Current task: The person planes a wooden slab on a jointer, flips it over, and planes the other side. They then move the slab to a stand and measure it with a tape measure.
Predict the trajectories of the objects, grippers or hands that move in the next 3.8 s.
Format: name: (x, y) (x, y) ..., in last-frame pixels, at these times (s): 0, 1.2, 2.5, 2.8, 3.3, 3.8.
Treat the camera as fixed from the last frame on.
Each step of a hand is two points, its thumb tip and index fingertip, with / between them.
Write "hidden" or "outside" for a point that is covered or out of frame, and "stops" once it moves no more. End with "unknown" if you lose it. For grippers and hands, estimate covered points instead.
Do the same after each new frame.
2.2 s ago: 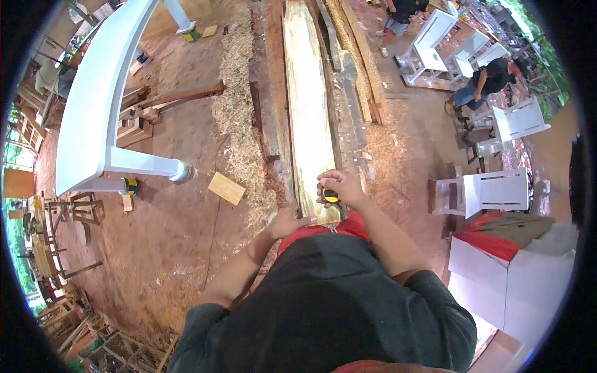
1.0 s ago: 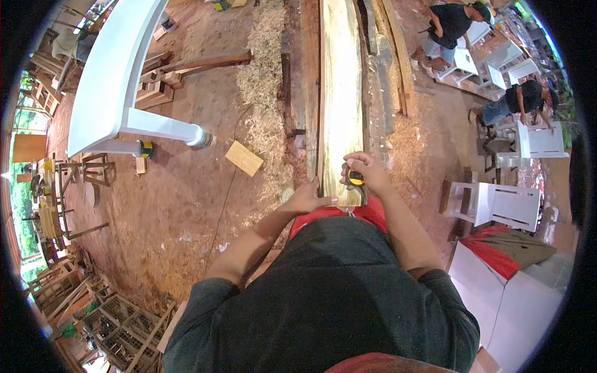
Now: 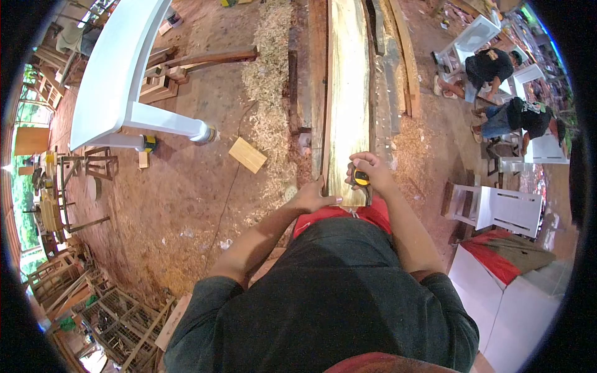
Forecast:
yellow and black tape measure: (361, 178) (361, 178) hidden (353, 184) (366, 166) (362, 165)
left hand: (340, 201)/(325, 181) (340, 201)/(323, 182) (395, 206)/(389, 207) (346, 177)/(342, 173) (358, 161)/(356, 163) (355, 163)/(353, 164)
right hand: (356, 160)/(351, 159) (356, 160)/(351, 159) (353, 165)/(351, 157) (351, 190)/(350, 159) (369, 170)/(367, 144) (360, 172)/(359, 143)

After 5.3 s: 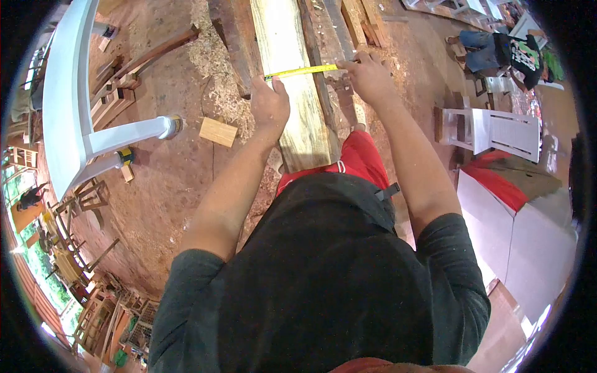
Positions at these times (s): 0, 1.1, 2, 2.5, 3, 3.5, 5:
yellow and black tape measure: (351, 67) (353, 70) (351, 68) (352, 69) (340, 70) (338, 69) (336, 67)
left hand: (277, 78)/(263, 79) (295, 78)/(264, 82) stops
right hand: (353, 74)/(340, 63) (353, 77)/(341, 65) (354, 76)/(341, 66) (349, 76)/(341, 65) (332, 67)/(335, 63) stops

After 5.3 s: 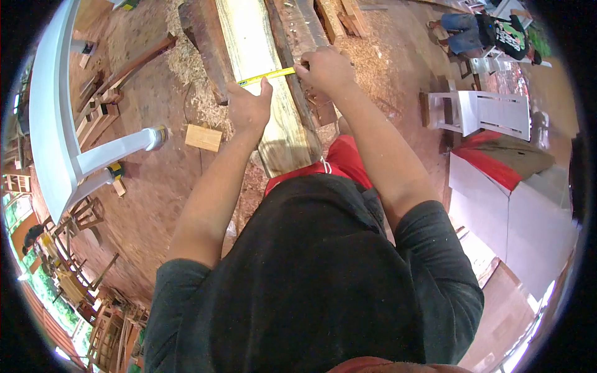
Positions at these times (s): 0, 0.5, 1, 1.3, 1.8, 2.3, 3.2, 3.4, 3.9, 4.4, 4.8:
yellow and black tape measure: (307, 66) (307, 65) (306, 66) (306, 66) (304, 66) (303, 65) (303, 63) (303, 64) (303, 64) (304, 78) (293, 106)
left hand: (266, 82)/(237, 89) (266, 82)/(237, 89) (266, 82)/(237, 88) (263, 80)/(237, 88) (263, 81)/(236, 88) (263, 81)/(236, 86) (263, 81)/(238, 88) (263, 82)/(237, 88) (262, 82)/(236, 88) (238, 99)/(236, 101) (257, 143)/(276, 140)
right hand: (299, 67)/(308, 64) (302, 66)/(306, 63) (302, 66)/(306, 64) (302, 66)/(307, 64) (294, 69)/(308, 64) (293, 69)/(306, 65) (292, 69)/(304, 65) (293, 69)/(304, 64) (292, 70)/(305, 66) (291, 81)/(302, 81) (280, 109)/(292, 104)

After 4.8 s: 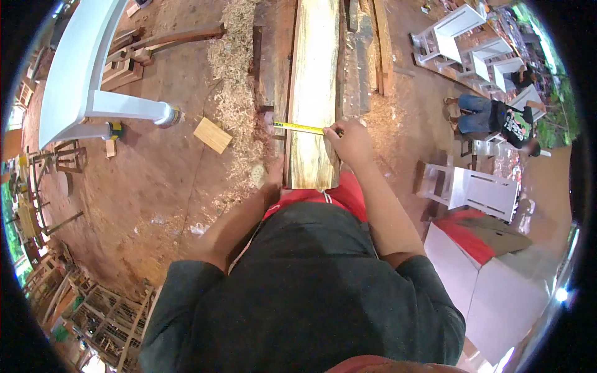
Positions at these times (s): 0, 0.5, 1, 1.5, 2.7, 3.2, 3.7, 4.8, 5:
long pale wooden slab with dark bark edges: (313, 73) (309, 68) (321, 70) (324, 70) (333, 55) stops
yellow and black tape measure: (337, 132) (333, 138) (382, 116) (362, 79) (368, 87) (334, 118) (341, 124) stops
left hand: (281, 155)/(299, 159) (274, 151)/(272, 162) (303, 164)/(283, 150) (310, 165)/(286, 160) (324, 168)/(294, 149) stops
right hand: (326, 131)/(336, 131) (324, 136)/(331, 136) (372, 113)/(376, 115) (354, 79)/(361, 81) (359, 81)/(361, 85) (323, 113)/(329, 102) (343, 103)/(334, 102) stops

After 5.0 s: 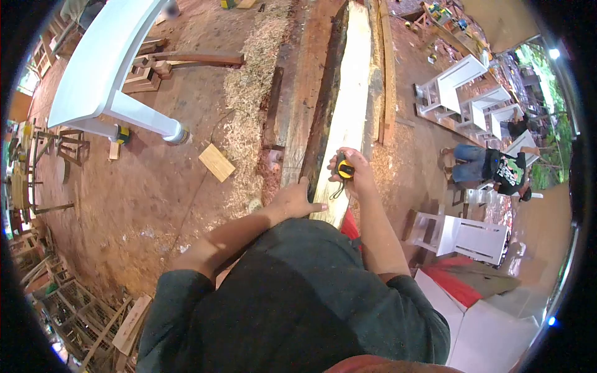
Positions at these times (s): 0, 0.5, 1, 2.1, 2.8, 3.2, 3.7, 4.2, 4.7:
yellow and black tape measure: (345, 168) (345, 169) (345, 168) (305, 169) (363, 48) (361, 26) (358, 29) (357, 30) (371, 77)
left hand: (326, 209)/(302, 185) (326, 209)/(302, 186) (325, 208)/(301, 186) (304, 167)/(308, 168) (278, 141)/(263, 140) stops
right hand: (348, 151)/(341, 151) (349, 152)/(341, 151) (348, 151)/(340, 150) (303, 174)/(296, 151) (368, 52)/(357, 52) (364, 26)/(359, 28) (361, 28)/(355, 30) (360, 29)/(355, 31) (370, 87)/(365, 69)

